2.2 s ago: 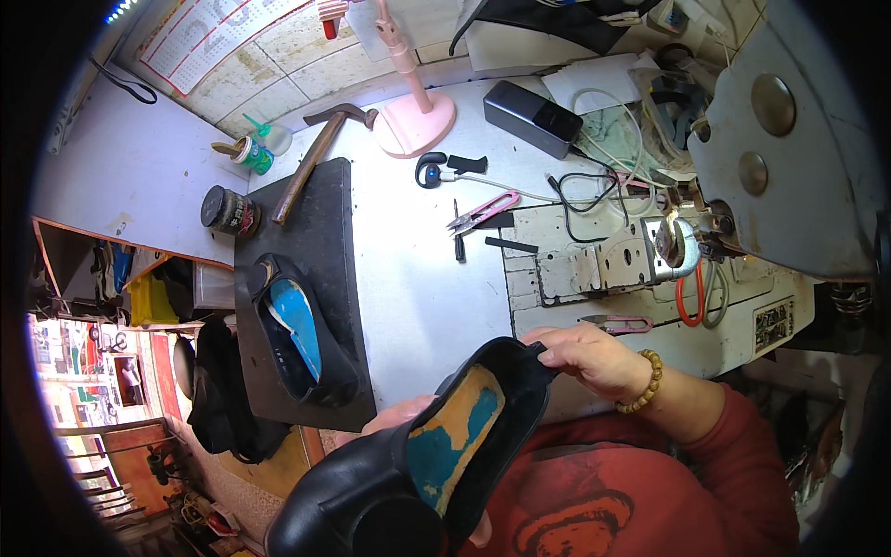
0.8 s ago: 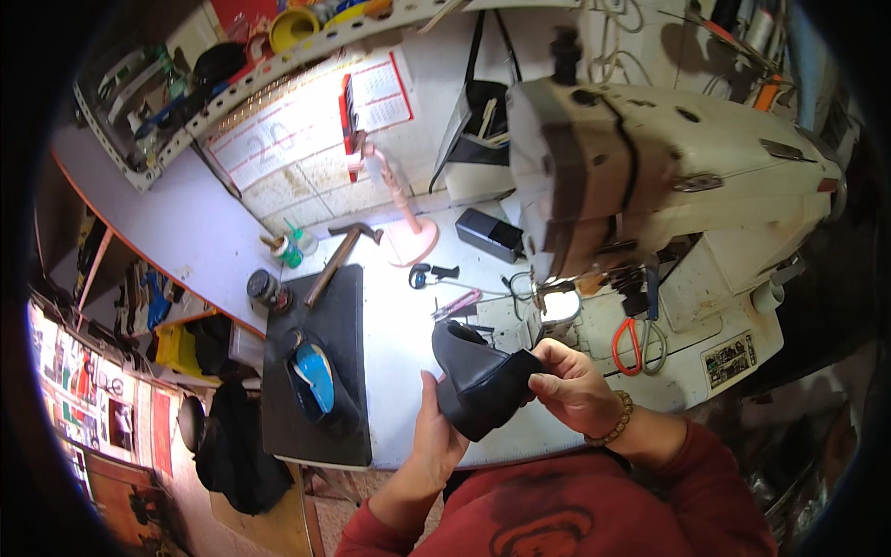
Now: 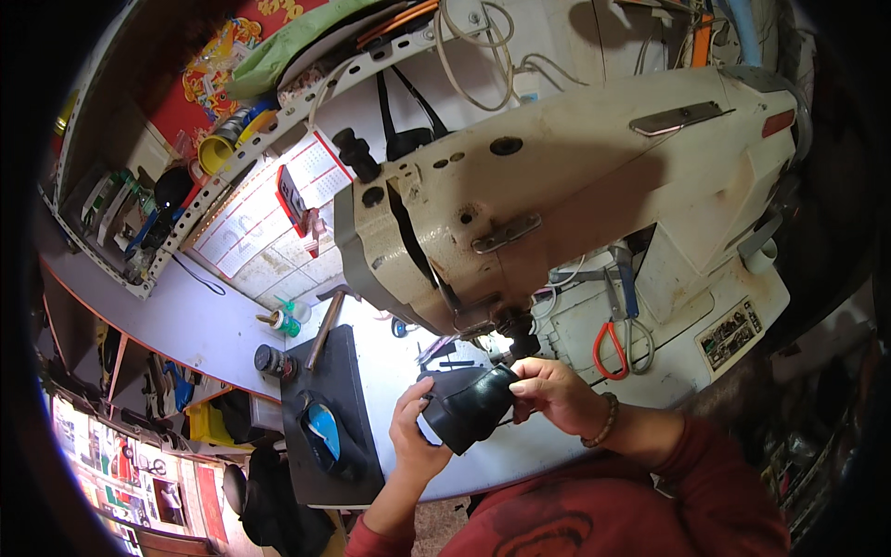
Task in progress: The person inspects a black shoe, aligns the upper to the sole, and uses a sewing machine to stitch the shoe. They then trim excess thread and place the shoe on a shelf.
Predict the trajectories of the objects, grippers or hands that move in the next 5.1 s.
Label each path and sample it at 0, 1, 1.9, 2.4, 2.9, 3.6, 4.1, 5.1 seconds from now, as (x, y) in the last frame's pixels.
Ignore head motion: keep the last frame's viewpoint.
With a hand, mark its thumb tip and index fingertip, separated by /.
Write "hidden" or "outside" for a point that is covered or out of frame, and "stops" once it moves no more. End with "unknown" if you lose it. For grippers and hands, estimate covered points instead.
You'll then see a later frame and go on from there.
black leather shoe with blue insole: (469, 404) (457, 417) (463, 384) (460, 372) (453, 367) (461, 364) (447, 346) (448, 358)
left hand: (462, 420)/(427, 400) (448, 441)/(419, 406) (456, 403)/(436, 376) (441, 386)/(427, 349) (436, 376)/(424, 336) (483, 380)/(449, 359) (483, 377)/(496, 360) (481, 379)/(496, 361)
right hand: (512, 382)/(507, 388) (498, 395)/(503, 400) (509, 372)/(501, 377) (506, 379)/(495, 377) (502, 366)/(498, 377) (502, 351)/(507, 330) (507, 403)/(513, 398) (797, 77)/(792, 75)

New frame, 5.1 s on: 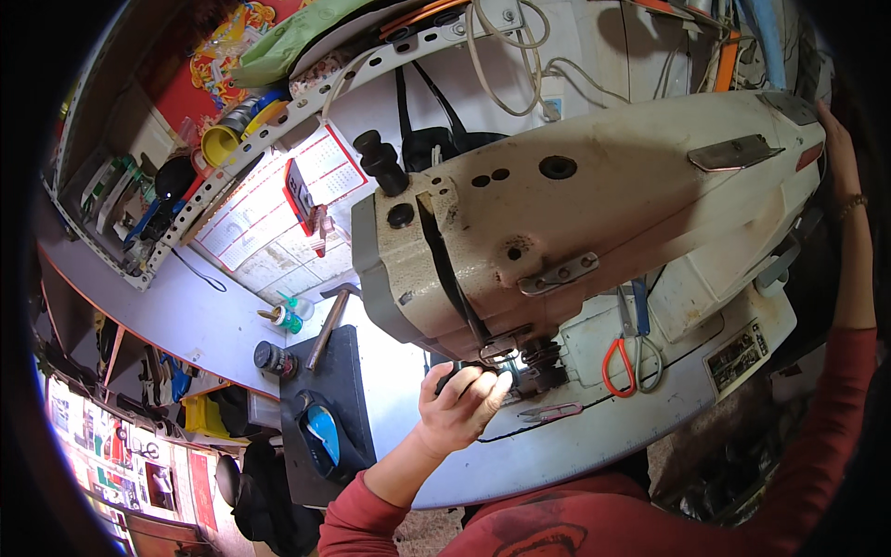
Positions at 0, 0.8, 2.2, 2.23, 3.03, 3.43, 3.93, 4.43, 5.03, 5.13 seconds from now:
right hand: (822, 103)/(816, 99) (834, 129)/(829, 122) (826, 183)/(814, 171) (823, 186)/(812, 175) (786, 282)/(806, 253) (735, 306)/(759, 277) (738, 304)/(758, 279) (749, 293)/(771, 264) (734, 331)/(761, 287) (705, 361)/(732, 314)

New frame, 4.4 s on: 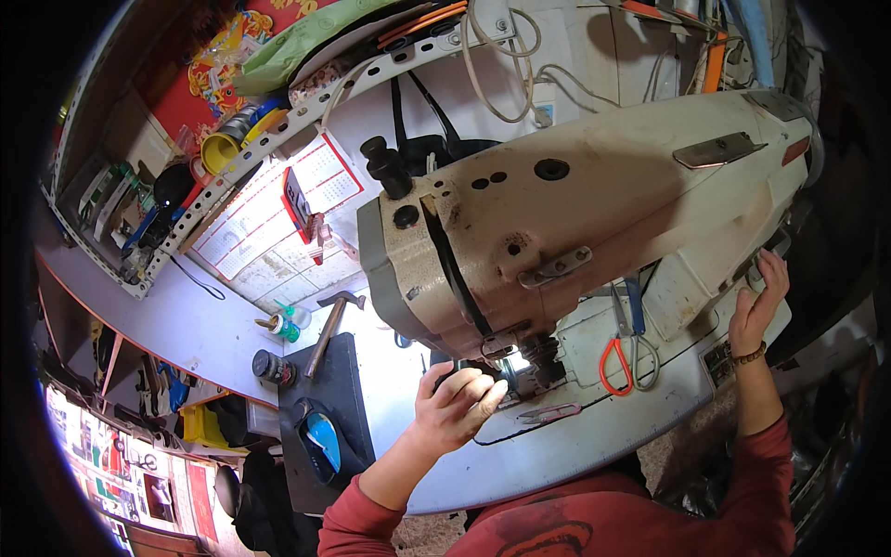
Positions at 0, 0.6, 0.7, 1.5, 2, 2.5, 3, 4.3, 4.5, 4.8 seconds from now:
black leather shoe with blue insole: (452, 370) (455, 365) (453, 366) (456, 361) (477, 377) (476, 375) (473, 378) (467, 369) (466, 369) (456, 367)
left hand: (488, 398)/(503, 387) (485, 396)/(502, 382) (487, 394)/(503, 380) (488, 392)/(507, 376) (490, 387)/(500, 378) (488, 389)/(492, 381) (478, 396)/(488, 381) (474, 377)/(479, 373) (475, 375)/(476, 373) (475, 379)/(433, 332)
right hand: (742, 288)/(762, 258) (729, 325)/(753, 281) (701, 356)/(726, 309) (524, 385)/(520, 374) (525, 378)/(523, 365) (522, 376)/(526, 365) (520, 371)/(527, 362) (521, 354)/(526, 354) (520, 354)/(524, 352) (539, 366)/(539, 353)

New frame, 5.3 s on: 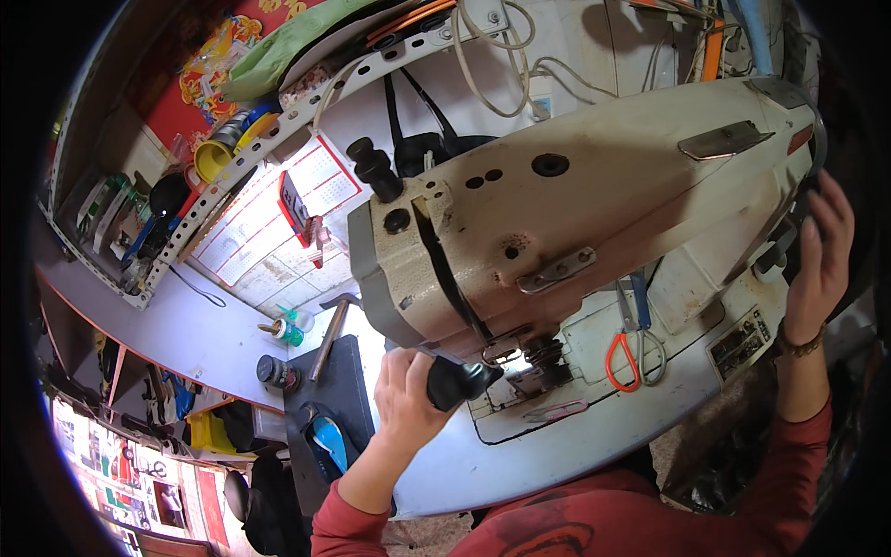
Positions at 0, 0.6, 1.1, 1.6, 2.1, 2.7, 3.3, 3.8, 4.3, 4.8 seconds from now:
black leather shoe with blue insole: (459, 382) (465, 405) (479, 411) (519, 408) (520, 406) (527, 407) (528, 410) (530, 411) stops
pink thread snips: (555, 412) (555, 412) (555, 412) (578, 400) (585, 379) (589, 372) stops
sewing machine handwheel: (819, 145) (819, 143) (819, 143) (819, 143) (819, 143) (820, 123) (820, 131) (818, 130) (822, 140) (819, 138)
left hand: (454, 391)/(430, 352) (432, 359)/(435, 342) (447, 352)/(463, 332) (473, 348)/(494, 335) (472, 344)/(499, 331) (476, 337)/(500, 323) (479, 346)/(492, 324) (485, 354)/(490, 331) (478, 346)/(495, 328) (484, 352)/(495, 334)
right hand: (811, 221)/(811, 190) (773, 263)/(780, 225) (496, 413)/(480, 407) (568, 392)/(563, 392) (604, 361)/(604, 358) (813, 89)/(815, 91) (827, 132)/(817, 123) (825, 115)/(819, 109) (825, 156)/(814, 146) (644, 359)/(644, 323)

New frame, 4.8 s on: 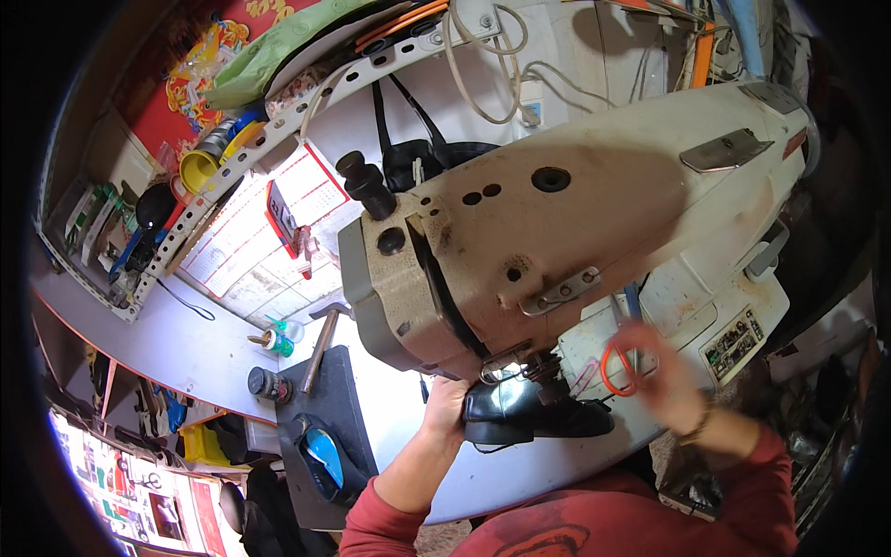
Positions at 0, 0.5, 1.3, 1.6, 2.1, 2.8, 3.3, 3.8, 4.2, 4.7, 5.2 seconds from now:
black leather shoe with blue insole: (529, 414) (526, 407) (522, 401) (524, 401) (544, 393) (537, 398) (495, 460) (482, 467) (490, 470) (516, 450) (502, 444)
pink thread snips: (585, 376) (585, 376) (585, 376) (585, 376) (585, 376) (585, 376) (585, 376) (572, 393) (578, 404) (488, 419) (478, 406)
sewing machine handwheel: (813, 145) (813, 145) (813, 145) (813, 145) (813, 145) (802, 125) (809, 124) (810, 142) stops
left hand: (478, 362)/(488, 343) (481, 374)/(486, 368) (477, 373)/(484, 364) (481, 371)/(487, 353) (481, 364)/(490, 357) (476, 370)/(493, 365) (438, 411)/(448, 411) (455, 433)/(461, 422) (462, 407)/(460, 411) (460, 387)/(457, 387) (455, 393)/(451, 375)
right hand: (639, 365)/(638, 330) (542, 387)/(534, 380) (542, 380)/(529, 371) (545, 371)/(536, 357) (828, 137)/(834, 115) (799, 96)/(793, 90) (813, 102)/(813, 94) (585, 388)/(580, 381) (577, 405)/(571, 398) (494, 432)/(513, 419) (486, 410)/(490, 405)

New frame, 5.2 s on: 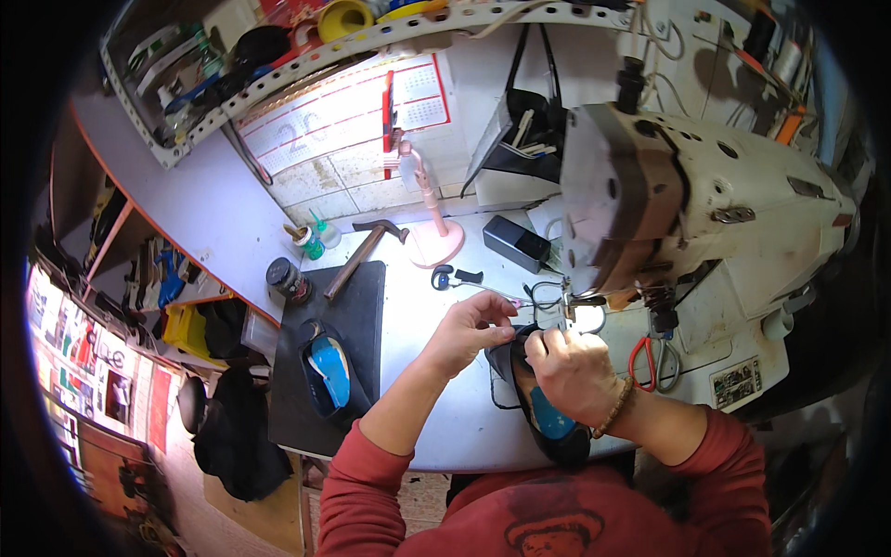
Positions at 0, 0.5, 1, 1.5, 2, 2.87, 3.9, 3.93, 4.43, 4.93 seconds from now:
black leather shoe with blue insole: (540, 397) (524, 404) (522, 404) (525, 403) (518, 402) (541, 396) (552, 409) (551, 409) (536, 411) (535, 416)
pink thread snips: (530, 352) (516, 340) (512, 341) (515, 341) (514, 344) (526, 363) (504, 362) (505, 362) (517, 369) (483, 363)
left hand: (511, 333)/(511, 314) (522, 329)/(515, 317) (524, 322)/(512, 311) (524, 322)/(513, 311) (516, 316)/(504, 306) (499, 348)/(498, 337) (489, 358)/(490, 351) (488, 358)/(490, 351) (470, 365)/(471, 367) (469, 361)/(468, 366)
right hand: (538, 357)/(543, 353) (529, 352)/(536, 349) (539, 348)/(540, 345) (539, 348)/(543, 344) (538, 351)/(544, 346) (520, 371)/(528, 356) (506, 372)/(514, 363) (507, 372)/(515, 363) (520, 384)/(529, 369) (507, 367)/(512, 365)

